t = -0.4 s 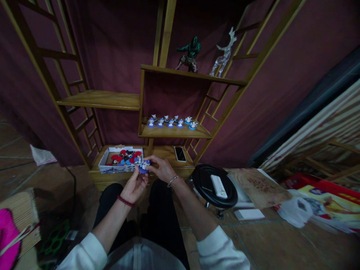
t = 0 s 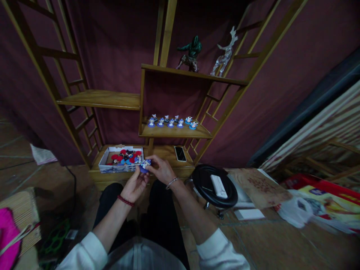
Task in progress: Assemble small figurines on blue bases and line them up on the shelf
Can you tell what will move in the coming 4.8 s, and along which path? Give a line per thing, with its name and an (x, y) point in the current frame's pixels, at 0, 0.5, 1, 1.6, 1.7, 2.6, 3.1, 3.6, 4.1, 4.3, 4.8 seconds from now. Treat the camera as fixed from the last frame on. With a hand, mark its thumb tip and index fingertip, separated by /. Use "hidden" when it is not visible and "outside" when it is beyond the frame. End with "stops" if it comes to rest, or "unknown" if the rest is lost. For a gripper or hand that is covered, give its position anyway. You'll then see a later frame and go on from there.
small purple-white figurine on a blue base: (144, 165) (145, 165) (146, 165) (147, 165) (147, 165) (152, 154) (155, 146) (157, 136) (158, 130) (158, 129) (155, 128)
left hand: (139, 167)/(143, 166) (140, 165)/(144, 166) (141, 168)/(145, 165) (142, 168)/(146, 166) (142, 168)/(146, 166) (147, 158)/(148, 156) (150, 149)/(152, 147) (153, 142)/(153, 140) (155, 141)/(158, 134) stops
right hand: (147, 167)/(145, 160) (148, 167)/(145, 158) (148, 166)/(145, 159) (149, 167)/(145, 159) (149, 166)/(146, 159) (151, 161)/(151, 146) (154, 152)/(155, 139) (156, 142)/(157, 130) (156, 134)/(158, 123) (155, 133)/(158, 122) (154, 132)/(155, 119)

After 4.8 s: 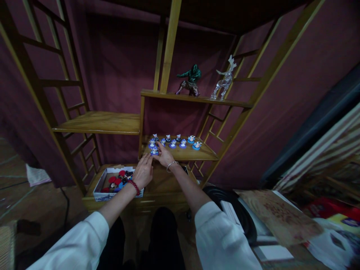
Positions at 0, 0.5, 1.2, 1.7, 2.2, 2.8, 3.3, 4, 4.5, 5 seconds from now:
right hand: (154, 156)/(155, 142) (153, 156)/(154, 143) (152, 156)/(152, 148) (153, 155)/(152, 149) (153, 155)/(152, 150) (153, 155)/(152, 151) (153, 155)/(153, 146) (152, 155)/(152, 146) (156, 157)/(156, 147) (156, 155)/(156, 148)

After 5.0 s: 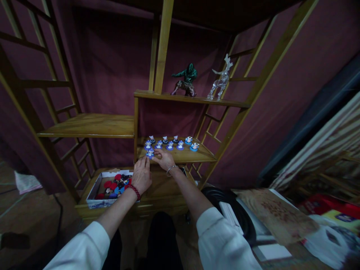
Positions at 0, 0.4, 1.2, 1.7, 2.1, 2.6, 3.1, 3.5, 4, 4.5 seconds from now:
left hand: (149, 172)/(151, 157) (150, 171)/(149, 158) (148, 173)/(151, 158) (147, 175)/(150, 158) (147, 175)/(150, 159) (147, 175)/(150, 159) (145, 179)/(150, 162) (143, 185)/(151, 168) (140, 195)/(146, 182) (138, 204)/(142, 190)
right hand: (152, 158)/(153, 151) (152, 158)/(152, 151) (151, 156)/(151, 150) (148, 154)/(148, 148) (148, 154)/(148, 149) (151, 155)/(153, 146) (157, 160)/(155, 156) (152, 170)/(149, 166) (146, 184)/(141, 181) (143, 193)/(138, 189)

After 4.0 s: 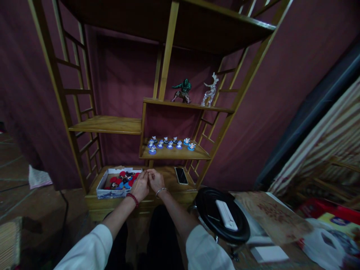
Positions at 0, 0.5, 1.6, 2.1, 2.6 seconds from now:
left hand: (145, 182)/(149, 173) (142, 190)/(146, 180) (130, 198)/(133, 187) (129, 198)/(133, 187) (128, 191)/(132, 190)
right hand: (150, 174)/(146, 172) (147, 182)/(142, 179) (137, 185)/(133, 184) (135, 185)/(131, 185) (133, 187)/(130, 186)

